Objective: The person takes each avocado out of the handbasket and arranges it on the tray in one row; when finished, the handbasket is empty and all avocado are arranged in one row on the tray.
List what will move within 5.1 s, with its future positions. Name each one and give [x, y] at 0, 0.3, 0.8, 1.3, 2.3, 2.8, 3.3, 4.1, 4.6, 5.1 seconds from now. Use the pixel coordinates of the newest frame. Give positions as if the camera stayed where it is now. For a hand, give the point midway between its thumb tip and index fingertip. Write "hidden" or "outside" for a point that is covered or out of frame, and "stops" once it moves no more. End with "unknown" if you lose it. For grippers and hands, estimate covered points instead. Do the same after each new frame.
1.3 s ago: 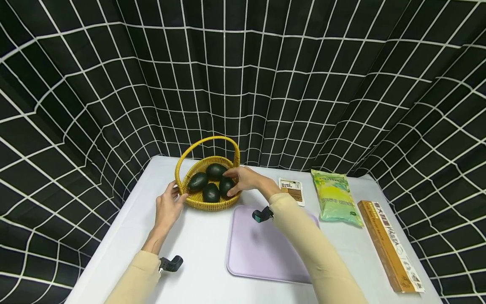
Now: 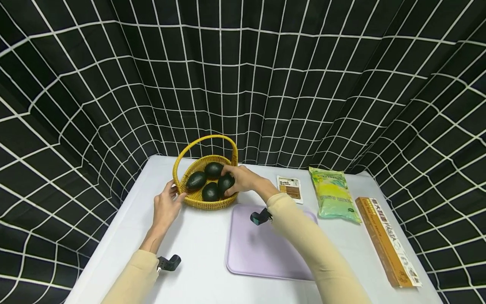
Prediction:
dark green avocado: [226, 184] [231, 181] [244, 209] [246, 231] [240, 232] stops
right hand: [228, 186] [233, 183] [246, 212] [248, 232] [242, 232] [238, 223] [223, 193] [215, 187] [210, 191] [209, 191]

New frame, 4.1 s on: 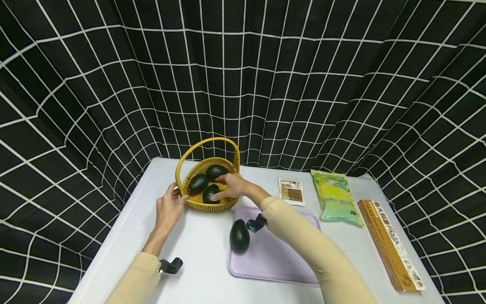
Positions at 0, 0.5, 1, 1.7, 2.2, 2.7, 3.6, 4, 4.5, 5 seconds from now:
dark green avocado: [211, 194] [210, 194] [210, 193] [227, 185] [254, 206] [263, 226] [262, 236] stops
right hand: [217, 189] [212, 193] [211, 193] [229, 183] [256, 204] [266, 224] [264, 236] [264, 235] stops

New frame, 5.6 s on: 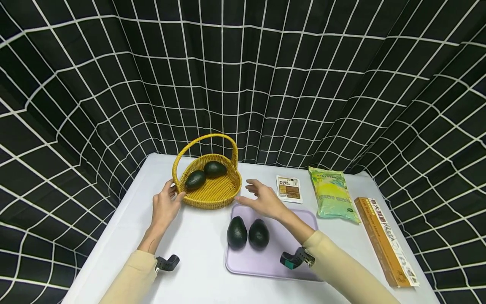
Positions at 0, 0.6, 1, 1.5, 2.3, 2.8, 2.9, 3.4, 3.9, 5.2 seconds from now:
dark green avocado: [215, 170] [215, 170] [213, 169] [211, 170] [211, 172] [215, 174] [216, 174] [223, 174] [241, 178] [283, 234]
right hand: [245, 190] [221, 173] [220, 168] [216, 167] [214, 164] [216, 174] [217, 174] [224, 174] [242, 174] [284, 230]

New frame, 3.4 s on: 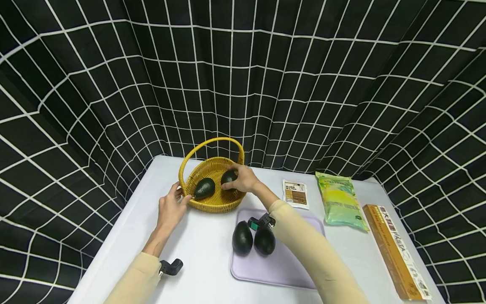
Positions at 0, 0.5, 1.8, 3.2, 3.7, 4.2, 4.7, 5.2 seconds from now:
dark green avocado: [229, 177] [247, 182] [289, 240] stops
right hand: [230, 177] [248, 178] [291, 236] [291, 240] [289, 239] stops

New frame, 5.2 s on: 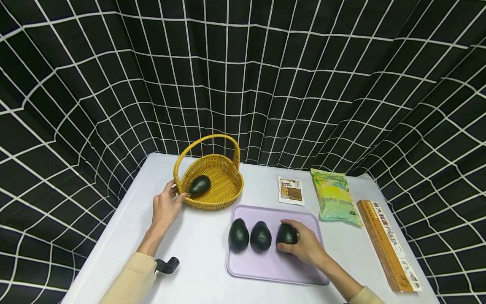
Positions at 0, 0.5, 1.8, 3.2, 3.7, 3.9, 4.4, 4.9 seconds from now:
right hand: [285, 234] [288, 234] [284, 228] [203, 176] [201, 183] [199, 185] stops

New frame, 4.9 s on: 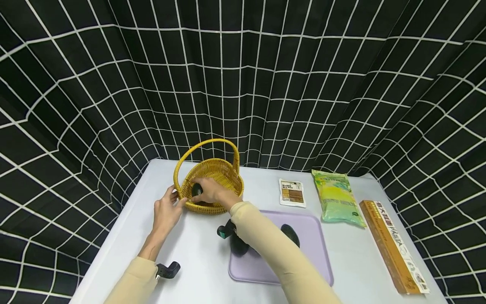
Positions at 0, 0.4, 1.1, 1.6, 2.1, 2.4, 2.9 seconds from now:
dark green avocado: [197, 191] [200, 190] [265, 188] [308, 213] [314, 238] stops
right hand: [196, 189] [199, 191] [263, 192] [306, 213] [313, 239] stops

